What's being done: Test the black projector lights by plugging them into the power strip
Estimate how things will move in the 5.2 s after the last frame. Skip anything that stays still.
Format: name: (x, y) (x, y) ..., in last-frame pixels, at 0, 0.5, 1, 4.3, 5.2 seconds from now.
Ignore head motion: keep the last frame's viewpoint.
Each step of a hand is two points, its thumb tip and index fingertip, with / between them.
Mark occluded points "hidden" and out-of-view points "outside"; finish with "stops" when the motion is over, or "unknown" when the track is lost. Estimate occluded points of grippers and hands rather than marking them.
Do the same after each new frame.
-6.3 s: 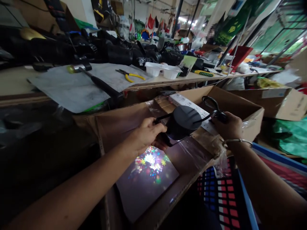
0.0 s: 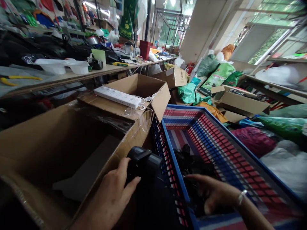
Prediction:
black projector light with cord: (144, 163) (119, 139) (85, 123) (134, 186) (135, 197)
left hand: (138, 172)/(136, 164) (96, 150)/(89, 144) (67, 130)/(64, 130) (123, 210)/(121, 181) outside/(126, 165)
right hand: (204, 212)/(186, 176) (186, 156)/(186, 151) (132, 92)/(134, 94) unknown

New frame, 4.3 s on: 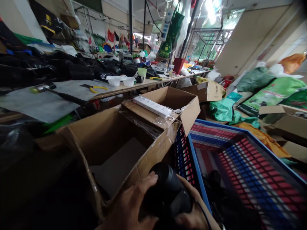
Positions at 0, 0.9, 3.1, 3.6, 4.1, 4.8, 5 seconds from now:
black projector light with cord: (166, 190) (163, 202) hidden hidden hidden hidden hidden
black projector light with cord: hidden hidden outside outside outside outside (191, 228)
left hand: (152, 209)/(157, 181) outside/(158, 168) unknown

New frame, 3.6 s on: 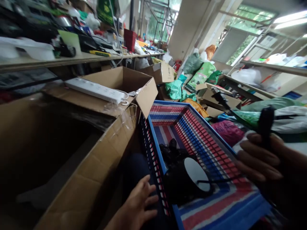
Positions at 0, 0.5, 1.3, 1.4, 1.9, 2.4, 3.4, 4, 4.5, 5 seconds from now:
black projector light with cord: (187, 181) (155, 202) (150, 202) (146, 202) (88, 156) (64, 121) (76, 107) (80, 108) (67, 128) (125, 181)
left hand: (144, 180)/(150, 176) (143, 211)/(138, 178) (129, 227)/(136, 206) (119, 229)/(125, 212) (1, 192)/(5, 176) outside (35, 123)/(31, 119) (42, 124)/(38, 121) (47, 130)/(43, 126) (98, 208)/(107, 182)
right hand: (263, 137)/(259, 149) (170, 217)/(162, 176) (166, 175)/(166, 164) (179, 162)/(175, 154) (149, 122)/(152, 119) (110, 86)/(108, 88) (112, 90)/(111, 89) (110, 90)/(111, 89) unknown

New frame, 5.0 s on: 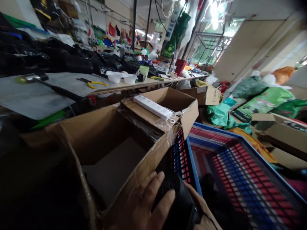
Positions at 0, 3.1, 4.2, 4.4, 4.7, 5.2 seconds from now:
black projector light with cord: hidden outside outside outside outside (181, 216)
left hand: (166, 216)/(173, 194) (208, 191)/(220, 215) outside/(173, 209) outside/(177, 225) outside/(175, 211) (166, 213)/(170, 189)
right hand: (187, 214)/(180, 184) outside outside/(191, 226) outside outside/(190, 227) outside/(185, 214)

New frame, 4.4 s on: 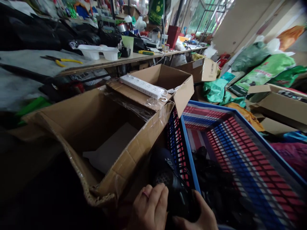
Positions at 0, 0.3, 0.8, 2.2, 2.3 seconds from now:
black projector light with cord: (175, 195) (175, 191) (172, 181) (137, 140) (124, 122)
left hand: (162, 203)/(167, 188) (160, 197)/(165, 178) (157, 181)/(162, 161) (113, 139)/(112, 127) (108, 127)/(105, 119)
right hand: (176, 214)/(181, 193) (176, 209)/(181, 187) (172, 192)/(177, 179) (174, 123)/(172, 120) (171, 104)/(170, 104)

